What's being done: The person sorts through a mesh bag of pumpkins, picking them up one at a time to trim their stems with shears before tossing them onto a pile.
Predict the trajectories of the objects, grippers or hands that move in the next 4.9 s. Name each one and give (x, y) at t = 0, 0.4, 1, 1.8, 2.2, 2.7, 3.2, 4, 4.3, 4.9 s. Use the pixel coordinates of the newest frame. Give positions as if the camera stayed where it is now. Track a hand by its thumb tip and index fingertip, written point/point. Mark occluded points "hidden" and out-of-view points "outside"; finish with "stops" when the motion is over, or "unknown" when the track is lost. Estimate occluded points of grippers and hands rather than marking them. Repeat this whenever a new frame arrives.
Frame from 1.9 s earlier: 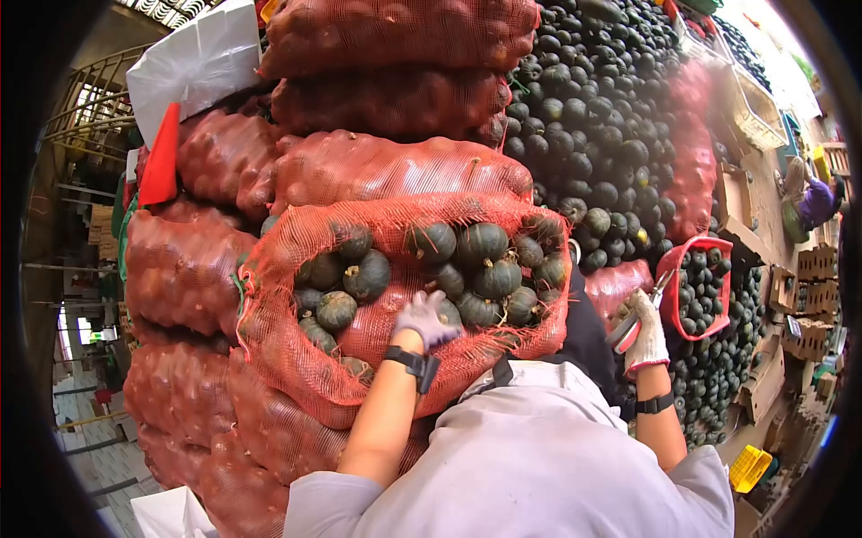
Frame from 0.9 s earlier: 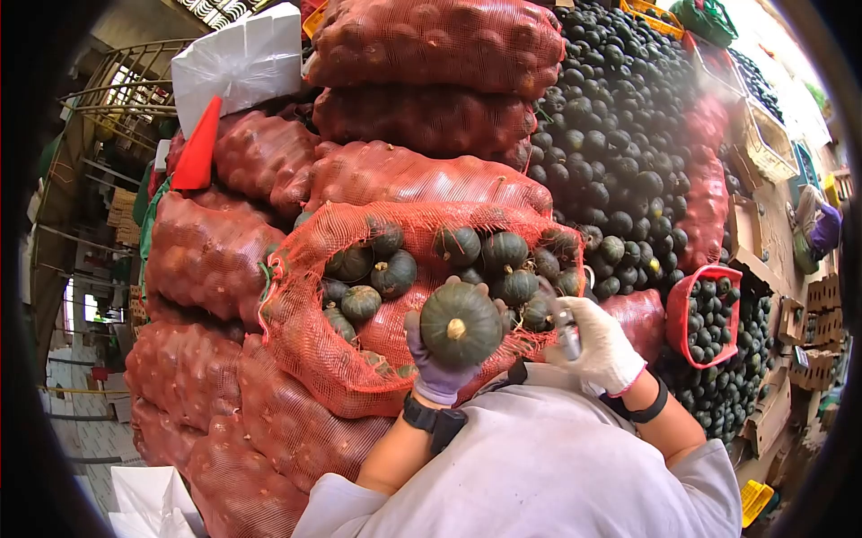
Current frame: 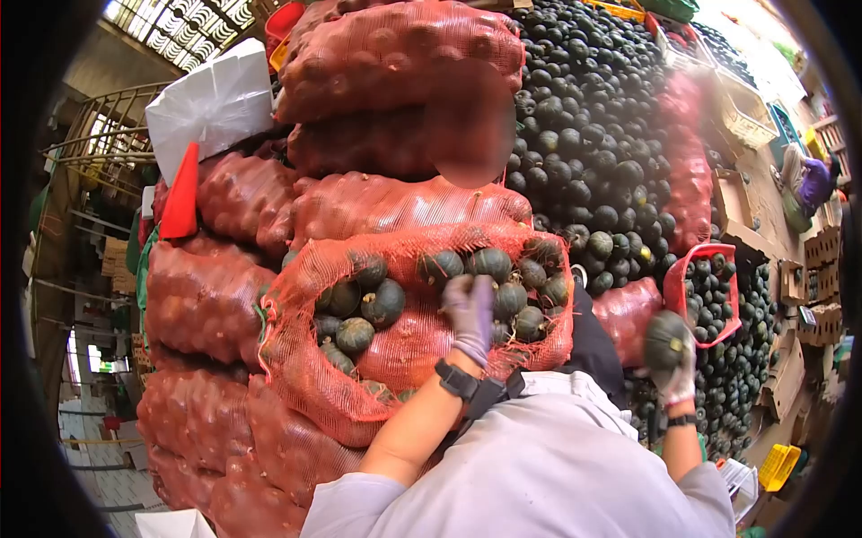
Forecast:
red-handled shears: (666, 387) (690, 396) (672, 331) (658, 332) (648, 322) (598, 281) (655, 323) (625, 298) (553, 317) (562, 324)
green pumpkin: (442, 268) (451, 277) (552, 40) hidden hidden hidden hidden hidden hidden hidden
green pumpkin: (490, 266) (490, 266) (493, 262) (514, 37) hidden hidden hidden hidden hidden hidden
green pumpkin: hidden hidden hidden hidden (472, 241) (475, 319) (654, 289) hidden hidden hidden
green pumpkin: hidden hidden hidden (458, 305) (458, 305) (458, 305) (458, 305) (453, 327) (476, 334) (495, 322)
left hand: (480, 280)/(464, 273) (424, 264)/(457, 263) (483, 256)/(467, 242) (469, 260)/(464, 257) (487, 249)/(475, 247) (439, 296)/(483, 285) (472, 292)/(455, 267) (414, 332)/(437, 295) (432, 322)/(468, 297) (459, 307)/(487, 293)
right hand: (687, 348)/(673, 328) (716, 381)/(701, 387) (698, 312)/(688, 319) (678, 309)/(670, 319) (656, 300)/(650, 310) (576, 300)/(579, 288) (672, 298)/(653, 285) (606, 294)/(608, 284) (554, 340)/(553, 317) (542, 344)/(550, 316)

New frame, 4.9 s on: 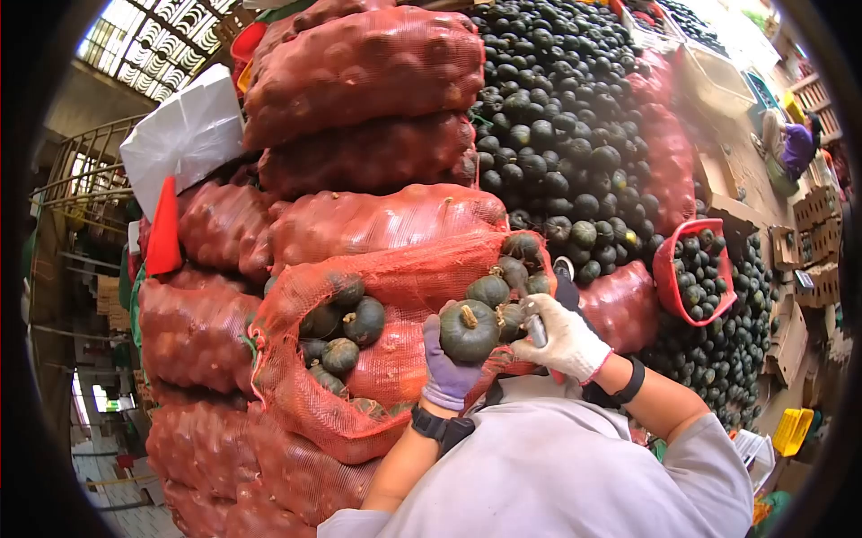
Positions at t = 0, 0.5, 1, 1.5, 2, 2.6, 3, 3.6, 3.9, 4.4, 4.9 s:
red-handled shears: (536, 327) (565, 312) (670, 311) (631, 317) (641, 317) (557, 254) (568, 250) (611, 265) (601, 276) (608, 257) (599, 298)
open red mesh bag: (397, 339) (397, 339) (397, 339) (397, 339) (397, 339) (410, 332) (421, 331) (414, 348) (417, 347) (404, 347) (398, 347)
green pumpkin: (469, 331) (525, 329) hidden hidden hidden hidden hidden hidden hidden hidden hidden
green pumpkin: (473, 332) (473, 332) (473, 332) (478, 322) (502, 89) hidden hidden hidden hidden hidden hidden
green pumpkin: (488, 292) (488, 292) (488, 292) (488, 292) (495, 289) (439, 330) (442, 227) hidden hidden hidden hidden
green pumpkin with orange patch: hidden hidden hidden hidden hidden hidden (532, 313) (532, 313) (455, 340) (415, 378) (413, 373)
left hand: (431, 319)/(459, 302) (493, 301)/(516, 293) (465, 334)/(455, 317) (492, 345)/(463, 306) (500, 290)/(488, 257) (438, 332)/(428, 313) (403, 239)/(420, 218) (433, 364)/(425, 353) (474, 347)/(433, 326) (388, 378)/(412, 351) (386, 375)/(422, 347)
right hand: (517, 349)/(523, 319) (553, 320)/(542, 309) (679, 288)/(674, 297) (617, 311)/(624, 313) (631, 307)/(635, 313) (547, 264)/(563, 251) (554, 266)/(549, 253) (597, 269)/(594, 259) (590, 278)/(588, 267) (592, 266)/(588, 257) (588, 306)/(587, 303)

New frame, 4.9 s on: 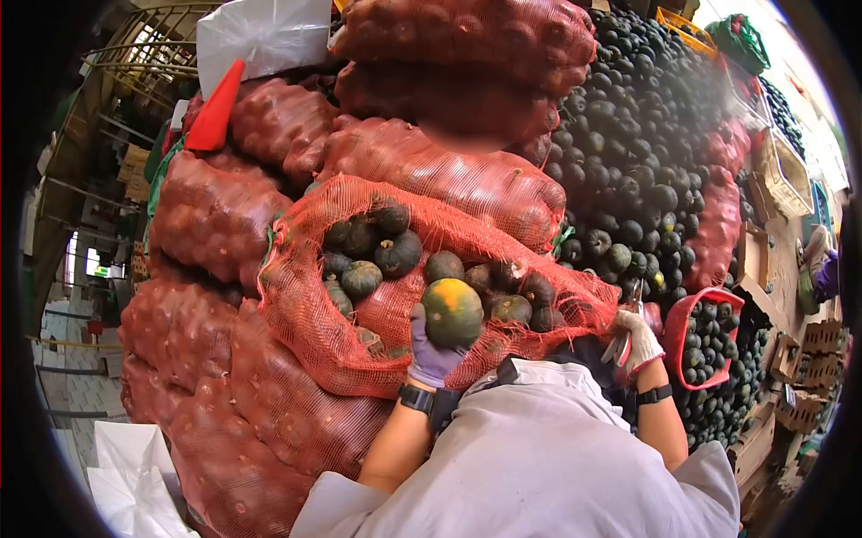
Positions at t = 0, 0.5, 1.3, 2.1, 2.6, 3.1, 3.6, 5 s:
red-handled shears: (630, 312) (627, 313) (625, 274) (645, 320) (706, 511) (746, 345) (588, 233) (589, 281)
open red mesh bag: (424, 289) (425, 289) (448, 279) (448, 279) (448, 279) (448, 279) (442, 278) (425, 290)
green pumpkin with orange patch: (451, 312) (450, 326) (635, 225) hidden hidden hidden hidden hidden
green pumpkin with white spot: hidden hidden (522, 263) (612, 324) (723, 506) hidden hidden hidden
left hand: (411, 310)/(455, 295) (400, 320)/(456, 296) (517, 271)/(524, 272) (611, 317)/(611, 290) (553, 277)/(557, 268) (475, 272)/(483, 277) (439, 214)/(439, 214) (509, 261)/(536, 266)
right hand: (618, 316)/(618, 313) (610, 324)/(618, 310) (657, 246)/(629, 237) (629, 333)/(623, 314) (717, 516)/(718, 508) (739, 347)/(743, 351) (573, 254)/(573, 248) (575, 290)/(566, 276)

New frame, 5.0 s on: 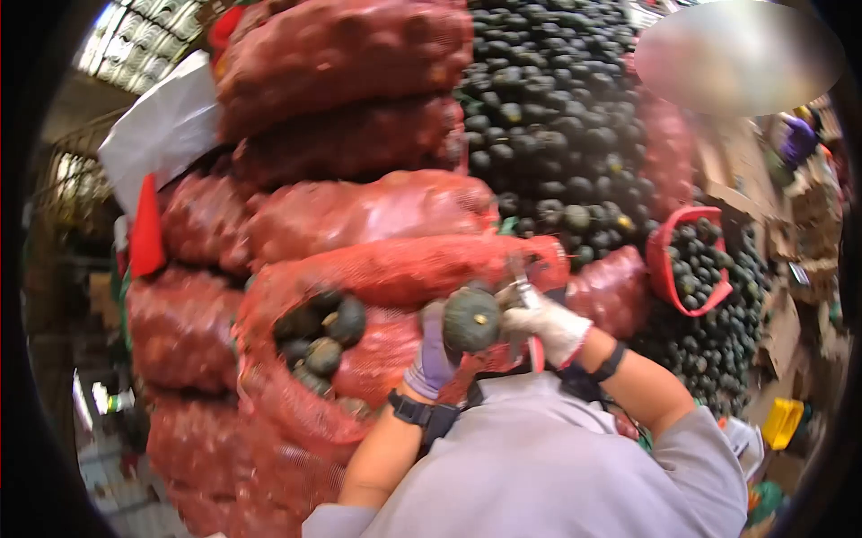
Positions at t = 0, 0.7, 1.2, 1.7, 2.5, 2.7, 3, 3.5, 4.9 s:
red-handled shears: (524, 299) (712, 299) (488, 335) (507, 341) (684, 293) (657, 289) (620, 296) (474, 331) (578, 287)
green pumpkin: (471, 320) (738, 285) hidden hidden hidden hidden hidden hidden hidden
green pumpkin: hidden (476, 312) (458, 337) (470, 339) hidden hidden hidden hidden hidden
green pumpkin: hidden hidden hidden hidden (481, 312) (481, 312) (481, 312) hidden (444, 331)
left hand: (433, 309)/(467, 297) (495, 324)/(475, 299) (435, 318)/(462, 318) (450, 316)/(463, 320) (405, 320)/(407, 324) (443, 328)/(429, 308) (463, 327)/(455, 298) (409, 312)/(448, 300) (440, 338)/(448, 316)
right hand: (509, 317)/(499, 299) (739, 280)/(730, 278) (518, 337)/(502, 319) (515, 357)/(501, 330) (709, 270)/(698, 279) (669, 260)/(665, 269) (611, 281)/(615, 279) (498, 340)/(486, 317) (565, 295)/(572, 266)

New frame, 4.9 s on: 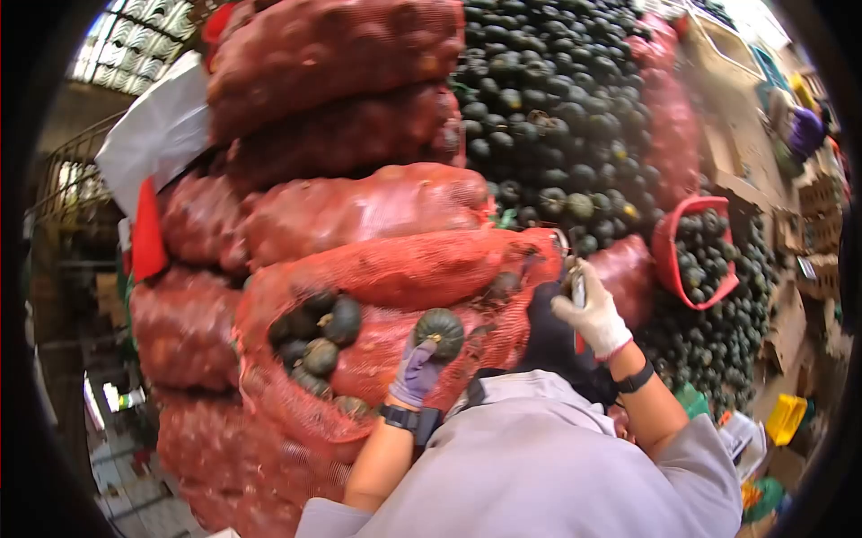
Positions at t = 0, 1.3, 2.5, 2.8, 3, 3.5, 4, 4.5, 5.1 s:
red-handled shears: (576, 289) (678, 285) (491, 286) (405, 391) (533, 391) (585, 431) (603, 410) (605, 404) (625, 366)
open red mesh bag: (384, 330) (384, 330) (373, 337) (372, 389) (372, 383) (378, 375) (385, 370) (379, 401) (362, 389)
green pumpkin: (438, 334) (709, 263) hidden hidden hidden hidden hidden hidden hidden
green pumpkin: hidden hidden hidden hidden hidden (370, 378) (370, 378) (430, 338) (380, 431)
left hand: (432, 342)/(441, 318) (471, 310)/(473, 310) (460, 386)/(469, 382) outside/(342, 536) (380, 516)/(403, 510) (458, 451)/(467, 447) (437, 431)/(429, 414) (447, 356)/(409, 328) (335, 439)/(364, 401)
right hand: (563, 298)/(570, 266) (699, 267)/(688, 265) (473, 297)/(473, 286) (429, 490)/(400, 472) (508, 452)/(481, 423) (577, 466)/(572, 418) (600, 447)/(578, 402) (599, 446)/(587, 394) (606, 397)/(608, 357)

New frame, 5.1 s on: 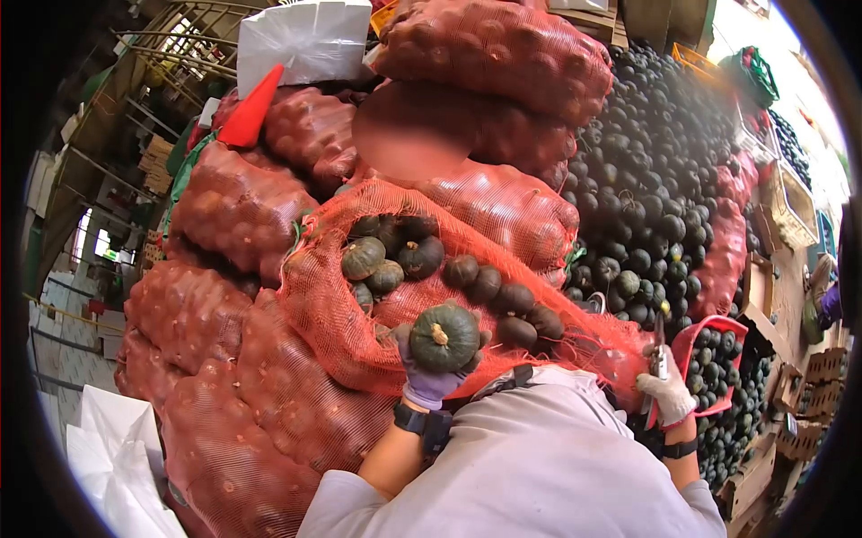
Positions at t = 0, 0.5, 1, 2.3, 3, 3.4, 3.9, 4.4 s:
red-handled shears: (660, 360) (700, 341) (538, 289) (712, 410) (665, 283) (503, 297) (609, 278) (637, 328)
green pumpkin: (443, 338) (445, 323) (501, 273) (744, 392) hidden hidden hidden hidden
green pumpkin: hidden hidden hidden hidden (458, 299) (471, 288) (497, 292) (607, 311)
left hand: (397, 325)/(448, 301) (404, 306)/(451, 292) (484, 265)/(507, 253) (513, 334)/(519, 326) (427, 294)/(461, 280) (444, 282)/(471, 264) (454, 273)/(496, 268) (543, 259)/(558, 265)
right hand: (640, 382)/(647, 353) (675, 342)/(700, 320) (551, 316)/(552, 286) (742, 403)/(736, 390) (644, 302)/(653, 274) (521, 321)/(517, 293) (585, 284)/(592, 263) (635, 317)/(625, 299)

